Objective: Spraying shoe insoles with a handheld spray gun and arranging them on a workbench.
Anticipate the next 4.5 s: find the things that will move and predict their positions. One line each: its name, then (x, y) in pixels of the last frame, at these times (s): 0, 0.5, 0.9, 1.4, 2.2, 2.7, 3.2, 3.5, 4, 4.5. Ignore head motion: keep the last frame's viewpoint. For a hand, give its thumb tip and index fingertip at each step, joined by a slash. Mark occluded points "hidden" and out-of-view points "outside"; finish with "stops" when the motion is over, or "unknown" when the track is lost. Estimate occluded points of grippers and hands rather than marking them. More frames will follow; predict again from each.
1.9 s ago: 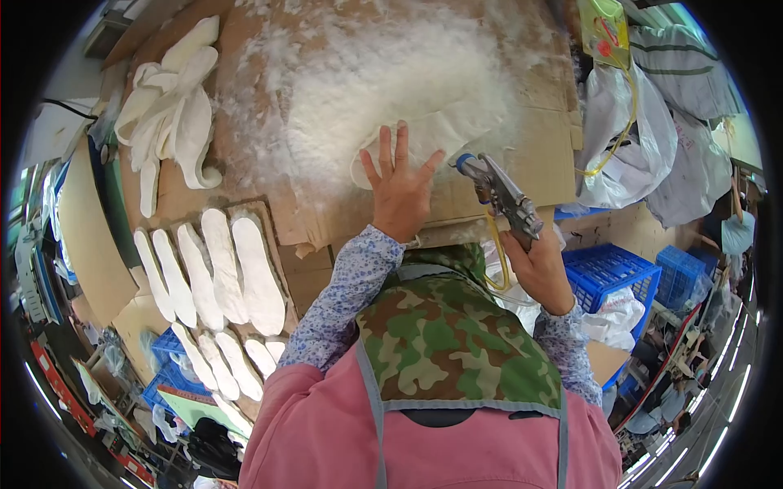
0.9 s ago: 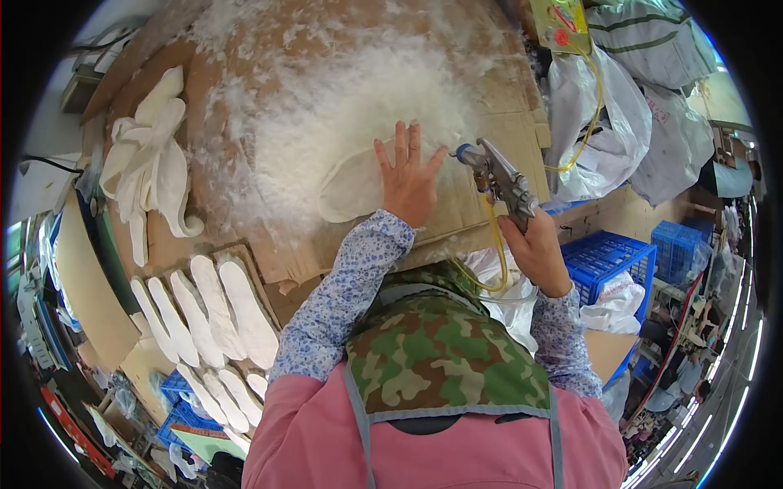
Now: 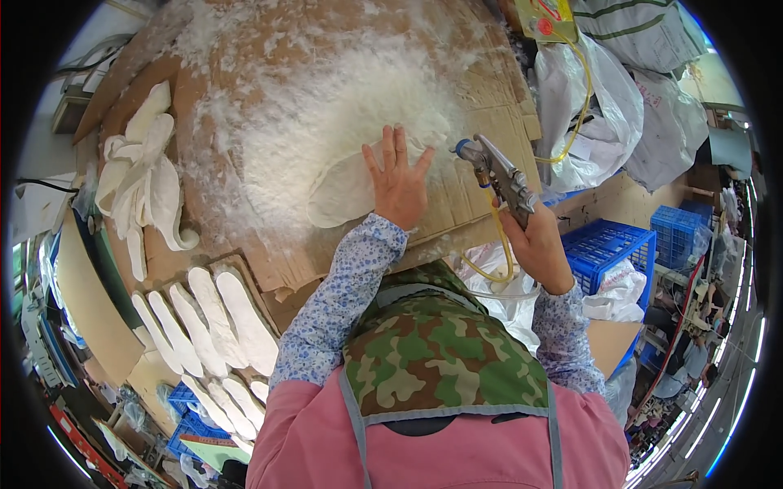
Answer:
metal spray gun with blue nozzle: (500, 175) (505, 178) (478, 203) (440, 236) (436, 246) (512, 164) (410, 159) (377, 191) (309, 281) (381, 160)
white fleece insole: (368, 177) (369, 177) (373, 172) (377, 168) (378, 168) (311, 232) outside outside (285, 460) (256, 448)
left hand: (414, 175)/(430, 150) (415, 175)/(430, 150) (404, 204)/(414, 178) (313, 226)/(297, 209) (319, 215)/(303, 200) (269, 278)/(257, 241) outside outside (310, 465)/(301, 464) outside
right hand: (505, 214)/(506, 191) (510, 218)/(512, 195) (492, 241)/(491, 214) (461, 272)/(456, 245) (455, 282)/(449, 251) (519, 211)/(511, 184) (452, 201)/(432, 177) (429, 232)/(420, 214) (361, 308)/(351, 293) (421, 201)/(416, 185)

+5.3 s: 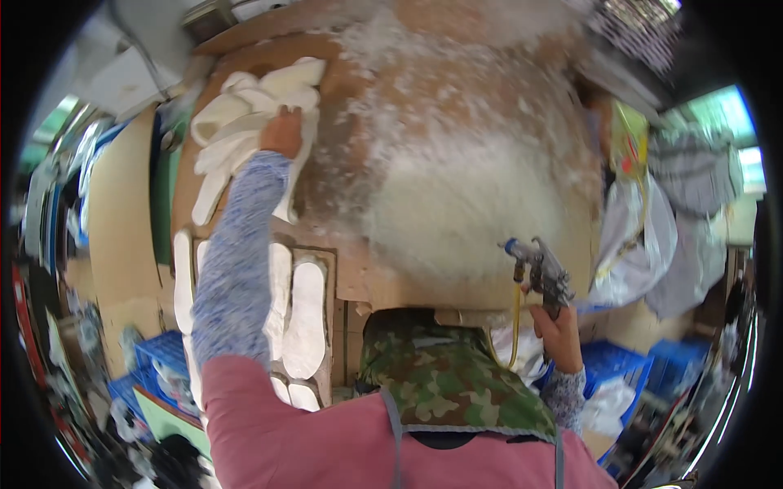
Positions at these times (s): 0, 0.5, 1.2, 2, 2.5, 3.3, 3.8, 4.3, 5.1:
metal spray gun with blue nozzle: (542, 269) (552, 265) (468, 260) (546, 217) (548, 226) (559, 213) (504, 247) (526, 242) (541, 192)
white fleece insole: (298, 159) (494, 136) (446, 193) (454, 187) (451, 184) (450, 185) (450, 185) (450, 189) (296, 384)
left hand: (294, 128)/(295, 113) (410, 140)/(394, 100) (393, 232)/(383, 210) (403, 231)/(390, 203) (466, 218)/(473, 194) (470, 233)/(475, 214) (380, 234)/(371, 215) (394, 226)/(383, 208) (264, 419)/(249, 378)
right hand: (536, 309)/(535, 287) (542, 299)/(544, 276) (480, 292)/(477, 266) (545, 256)/(546, 234) (550, 264)/(552, 243) (559, 249)/(563, 230) (516, 279)/(515, 256) (533, 278)/(534, 252) (549, 235)/(540, 210)

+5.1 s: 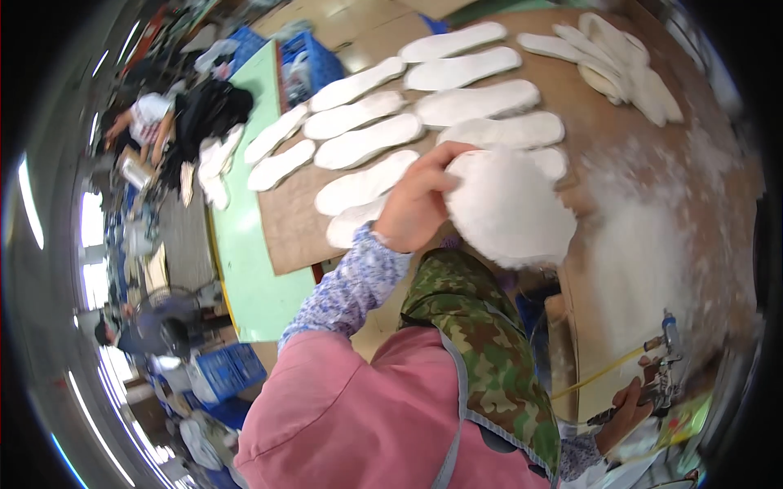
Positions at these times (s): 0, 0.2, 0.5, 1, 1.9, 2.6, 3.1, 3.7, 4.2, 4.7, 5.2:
metal spray gun with blue nozzle: (664, 361) (657, 337) (623, 306) (599, 307) (626, 370) (610, 395) (617, 370) (630, 353) (644, 366) (634, 361) (619, 352)
white fleece insole: (508, 208) (369, 200) (278, 186) (297, 185) stops
white fleece insole: hidden hidden hidden hidden (615, 54) (715, 252) (649, 296) (627, 278) stops
left hand: (453, 181)/(481, 152) (297, 194)/(319, 158) (234, 197)/(244, 174) (246, 211)/(238, 207) (593, 57)/(605, 47) (691, 234)/(707, 257) (588, 274)/(606, 281) (618, 303)/(647, 283) unknown
right hand: (637, 382)/(649, 367) (625, 363)/(639, 347) (594, 333)/(602, 315) (570, 331)/(578, 316) (598, 378)/(607, 370) (584, 396)/(596, 392) (593, 383)/(604, 375) (609, 367)/(619, 363) (623, 374)/(634, 372) (614, 374)/(626, 371) (599, 367)/(613, 361)

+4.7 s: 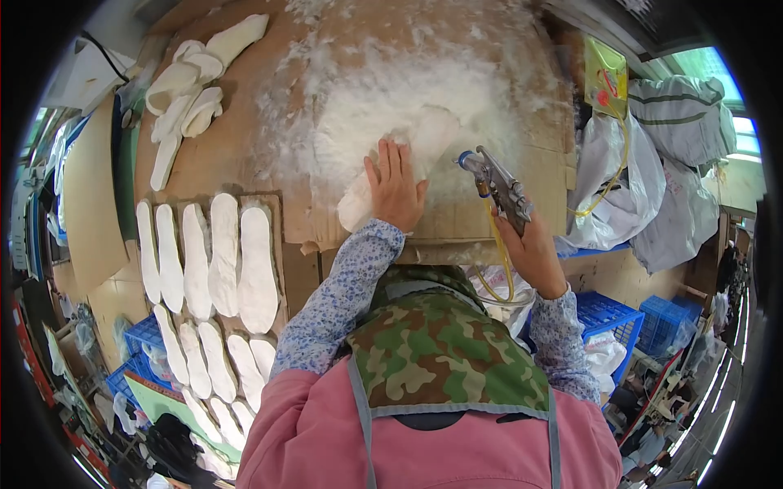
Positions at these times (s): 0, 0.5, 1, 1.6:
metal spray gun with blue nozzle: (498, 186) (477, 206) (454, 225) (447, 233)
left hand: (421, 182)/(402, 145) (410, 193)/(384, 157) (381, 223)/(347, 197) (363, 248)/(340, 223)
right hand: (501, 220)/(505, 200) (485, 239)/(485, 217) (468, 256)/(466, 232) (460, 263)/(457, 239)

